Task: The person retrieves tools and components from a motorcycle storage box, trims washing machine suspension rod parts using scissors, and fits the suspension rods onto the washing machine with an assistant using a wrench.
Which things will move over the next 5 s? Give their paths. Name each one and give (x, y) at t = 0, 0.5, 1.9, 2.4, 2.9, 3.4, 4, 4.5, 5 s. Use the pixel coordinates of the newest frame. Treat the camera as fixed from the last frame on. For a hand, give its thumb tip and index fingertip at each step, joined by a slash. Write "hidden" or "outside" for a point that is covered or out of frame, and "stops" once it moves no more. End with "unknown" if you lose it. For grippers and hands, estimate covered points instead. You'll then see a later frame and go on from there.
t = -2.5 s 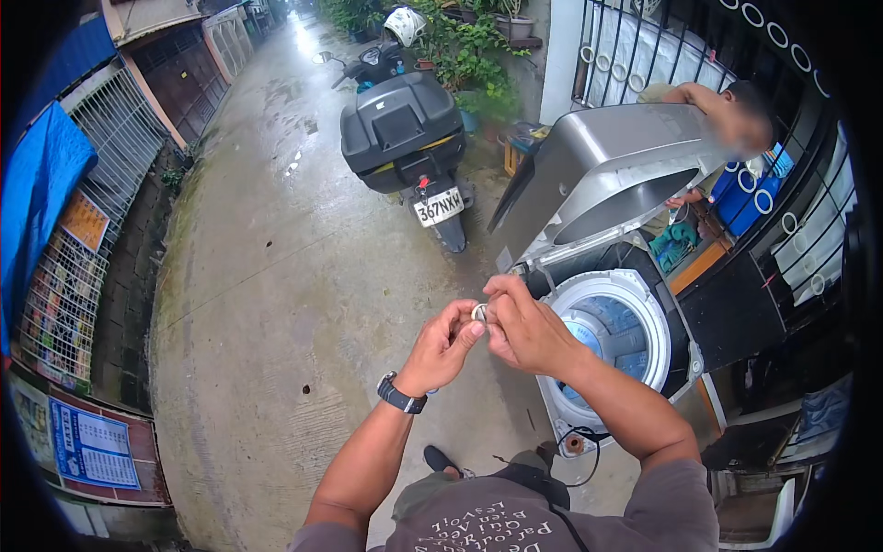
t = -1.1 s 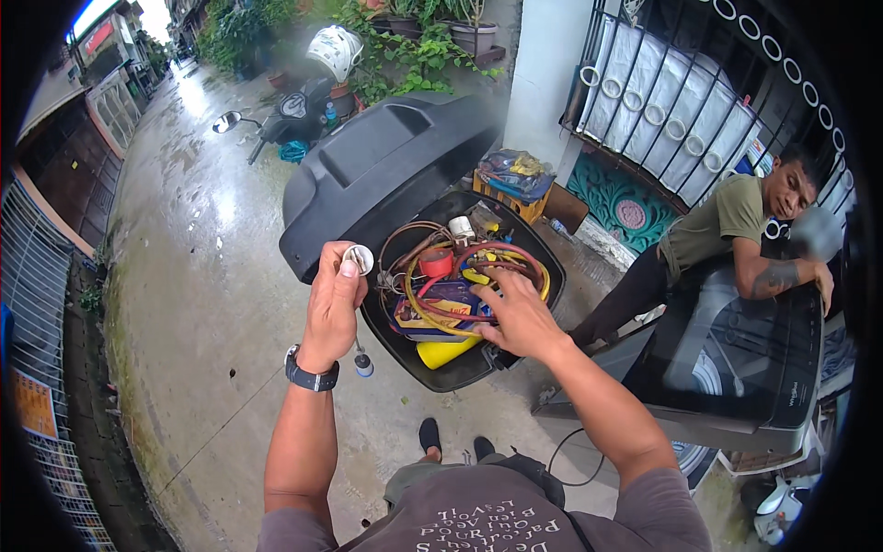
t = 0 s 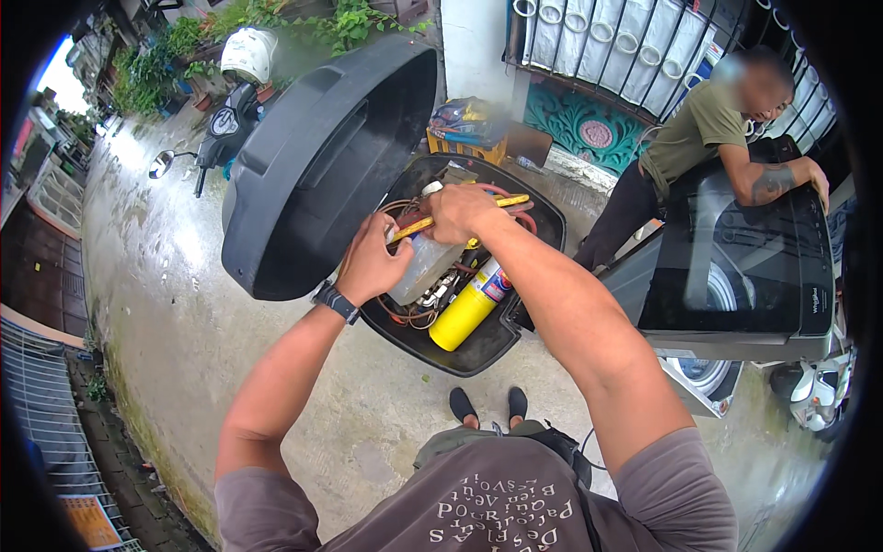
metal suspension rod with white and blue damper: hidden hidden (328, 307) (333, 280) (349, 294) (340, 290) (328, 285) (334, 309) (343, 333)
yellow gas cylinder: (470, 306) (470, 306) (438, 331) (464, 311) stops
gauge set with red and yellow hoses: (462, 218) (464, 208) (455, 181) (454, 180) (436, 189) (426, 253) (426, 248) (430, 280) (434, 282)
translucent plastic parts tub: (421, 266) (428, 252) (397, 208) (397, 207) (380, 219) (387, 259) (408, 289) (434, 317) (446, 341)
blue tub lid with printed label: (402, 244) (411, 230) (379, 167) (376, 170) (365, 178) (385, 236) (405, 270) (425, 302) (433, 327)
left hand: (401, 234)/(391, 223) (436, 262)/(396, 211) (399, 192)/(367, 158) (394, 195)/(363, 163) (371, 212)/(344, 180) (370, 286)/(348, 247) (397, 318)/(387, 287) (425, 353)/(414, 326) (446, 368)/(425, 348)
right hand: (433, 233)/(438, 217) (431, 227)/(433, 203) (465, 400)/(470, 353) (490, 301)/(494, 281) (490, 208)/(490, 188) (468, 331)/(475, 311) (427, 184)/(426, 183) (425, 255)/(423, 232) (459, 269)/(451, 242)

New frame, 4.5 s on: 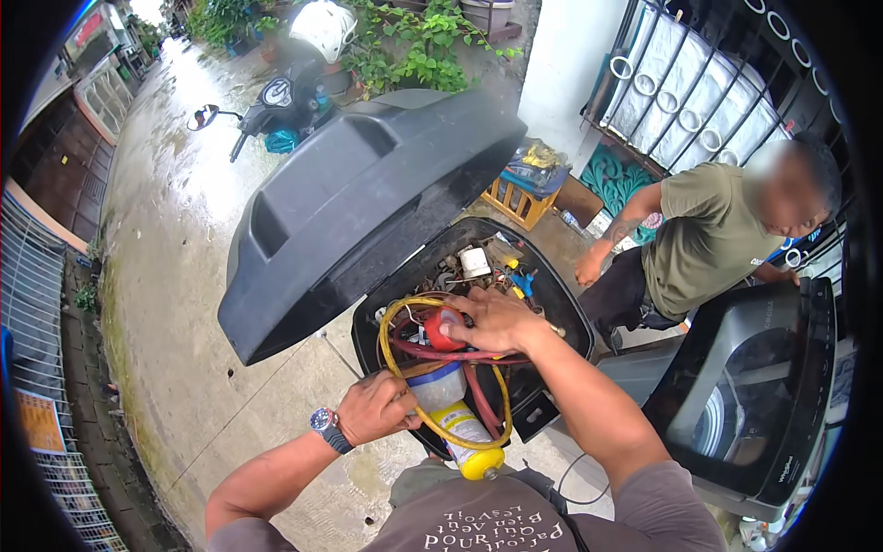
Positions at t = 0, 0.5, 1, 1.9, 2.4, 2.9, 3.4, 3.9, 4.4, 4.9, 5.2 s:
metal suspension rod with white and blue damper: (339, 356) (342, 386) (347, 402) (352, 409) (358, 396) (356, 395) (351, 387) (326, 400) (376, 353) (304, 380) (292, 368)
gauge set with red and yellow hoses: (444, 356) (448, 371) (456, 368) (471, 348) (490, 339) (475, 335) (457, 344) (468, 328) (446, 382) stops
translucent plastic parts tub: (436, 388) (440, 413) (451, 406) (436, 407) (444, 392) (448, 377) (451, 368) (451, 438) (524, 350) (491, 334) (491, 342)
blue tub lid with printed label: (432, 371) (432, 396) (438, 390) (436, 396) (444, 385) (445, 371) (451, 347) (458, 412) (525, 344) (494, 329) (494, 337)
left hand: (417, 424)/(414, 401) (432, 448)/(419, 430) (442, 445)/(435, 426) (486, 420)/(488, 407) (501, 411)/(504, 398) (483, 406)/(486, 387) (454, 390)/(446, 357) (424, 466)/(434, 446) (510, 352)/(492, 347) (499, 305)/(492, 283) (513, 312)/(516, 289)
right hand: (447, 331)/(453, 298) (477, 363)/(478, 327) (474, 301)/(471, 281) (464, 277)/(480, 293) (526, 275)/(551, 307) (540, 309)/(536, 307) (509, 378)/(516, 333) (499, 378)/(499, 316) (536, 334)/(539, 288) (519, 325)/(539, 297) (525, 337)/(545, 323)

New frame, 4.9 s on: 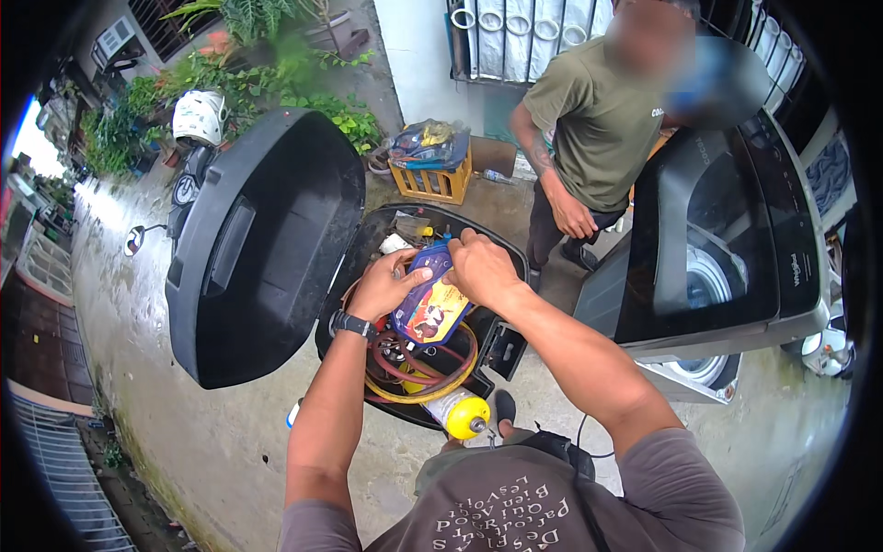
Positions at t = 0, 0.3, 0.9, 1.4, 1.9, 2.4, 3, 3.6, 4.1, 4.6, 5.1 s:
metal suspension rod with white and blue damper: (294, 414) (280, 409) (316, 364) (318, 362) (322, 356) hidden hidden (327, 352) (269, 384) hidden hidden
translucent plastic parts tub: (432, 302) (433, 308) (452, 308) (459, 303) (453, 311) (445, 316) (436, 326) (458, 313) (443, 321) (451, 304) (424, 288)
blue tub lid with printed label: (432, 297) (434, 303) (452, 302) (460, 296) (452, 306) (401, 306) (401, 307) (457, 304) (442, 315) (452, 298) (423, 282)
small metal scissors: hidden hidden hidden hidden hidden hidden (449, 290) (527, 334) (511, 335) (495, 335) (480, 336)
left hand: (425, 273)/(413, 259) (440, 273)/(435, 253) (465, 340)/(444, 262) (473, 331)/(437, 256) (477, 326)/(464, 258) (408, 288)/(431, 253) (402, 280)/(434, 260) (486, 328)/(449, 260) (435, 316)/(429, 286) (426, 291)/(437, 285) (411, 303)/(427, 296)
right hand: (450, 281)/(456, 249) (459, 289)/(469, 267) (466, 299)/(486, 262) (484, 307)/(480, 265) (478, 319)/(475, 281) (476, 325)/(473, 276) (462, 317)/(454, 307) (540, 318)/(542, 305) (451, 288)/(480, 290) (459, 243)/(462, 263) (440, 283)/(449, 290)

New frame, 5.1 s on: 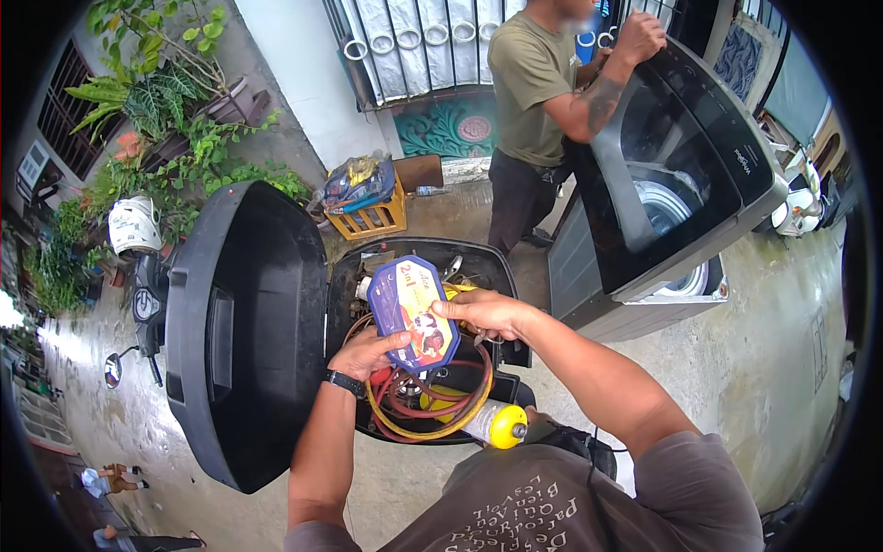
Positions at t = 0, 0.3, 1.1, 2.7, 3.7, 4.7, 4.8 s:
metal suspension rod with white and blue damper: hidden hidden (359, 452) (810, 311) (757, 220) (784, 166) (788, 168)
translucent plastic parts tub: (414, 317) (412, 318) (418, 353) hidden hidden hidden hidden
blue tub lid with printed label: (413, 312) (411, 313) (420, 349) hidden hidden hidden hidden
small metal scissors: (486, 339) (477, 342) (478, 346) (739, 374) hidden (744, 219) (744, 224)
left hand: (410, 335)/(419, 324) (409, 341)/(414, 336) (413, 401)/(421, 368) unknown
right hand: (430, 306)/(438, 310) (430, 320)/(438, 318) (428, 327)/(435, 325) (743, 369)/(739, 366) (744, 236)/(741, 240) (745, 220)/(743, 217) (745, 220)/(741, 218)

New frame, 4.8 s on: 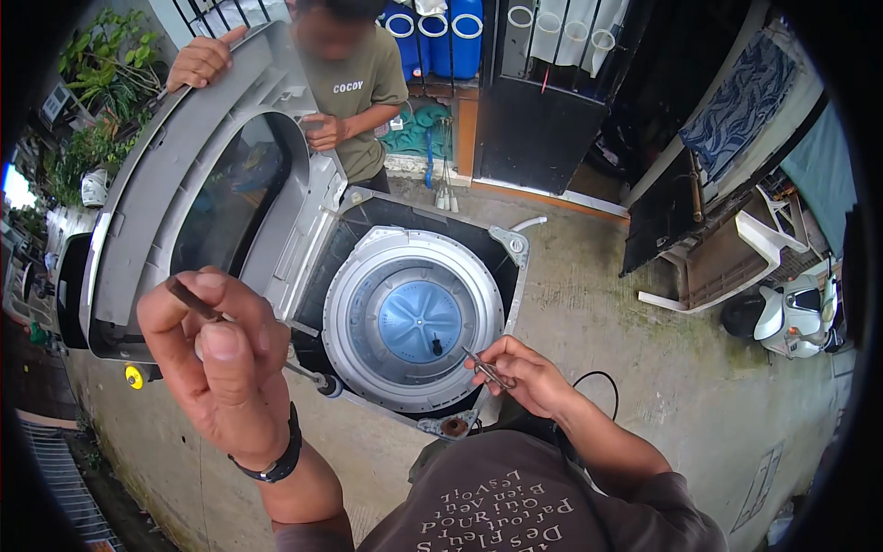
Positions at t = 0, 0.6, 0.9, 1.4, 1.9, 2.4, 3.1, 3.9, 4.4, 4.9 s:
metal suspension rod with white and blue damper: (283, 363) (466, 372) (484, 373) (455, 316) (444, 315) (450, 322) (444, 311) (441, 302) (440, 310) (442, 312)
small metal scissors: (487, 368) (519, 328) (530, 319) (511, 310) (492, 303) (487, 302) (478, 292) (474, 297) stops
left hand: (233, 323)/(227, 266) (467, 321)/(465, 323) (477, 312)/(474, 300) (460, 299)/(467, 293) (455, 300)/(457, 287) (456, 299)/(454, 292) (447, 300)/(442, 292) (448, 287)/(453, 285) stops
right hand: (499, 363)/(490, 356) (523, 341)/(502, 318) (529, 334)/(510, 310) (509, 316)/(491, 306) (487, 299)/(472, 296) (471, 301)/(472, 292) (456, 304)/(464, 293) (458, 294)/(462, 287) (464, 296)/(468, 291) unknown

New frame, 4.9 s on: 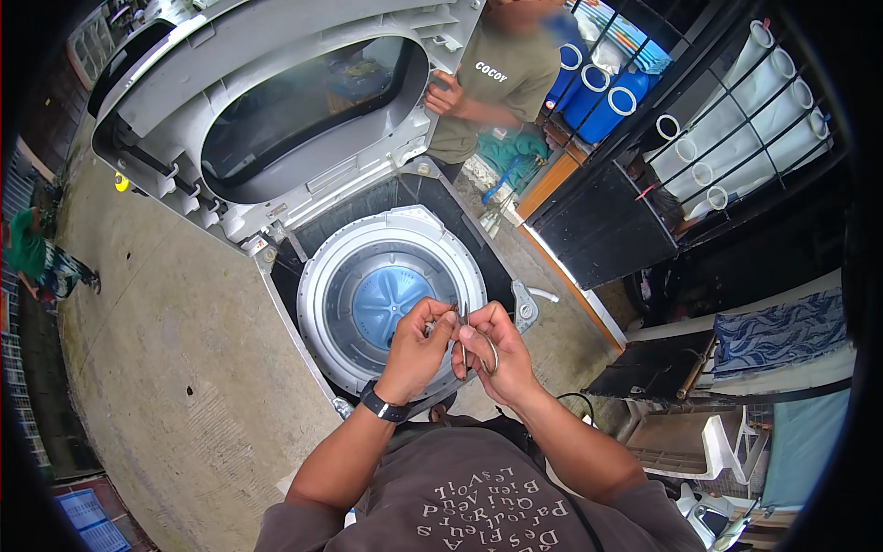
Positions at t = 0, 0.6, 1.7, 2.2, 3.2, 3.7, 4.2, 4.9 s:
metal suspension rod with white and blue damper: (433, 327) (425, 332) (372, 422) (376, 427) (279, 379) (355, 279) (342, 310) (333, 323)
small metal scissors: (468, 342) (465, 340) (435, 364) (435, 362) (464, 357) (430, 327) (463, 288) (506, 236)
left hand: (453, 314)/(456, 316) (443, 322)/(444, 319) (399, 336)/(415, 337) (398, 335)/(414, 331) (261, 236)/(299, 218) (255, 199)/(262, 190) (296, 315)/(297, 316) (317, 331)/(303, 322)

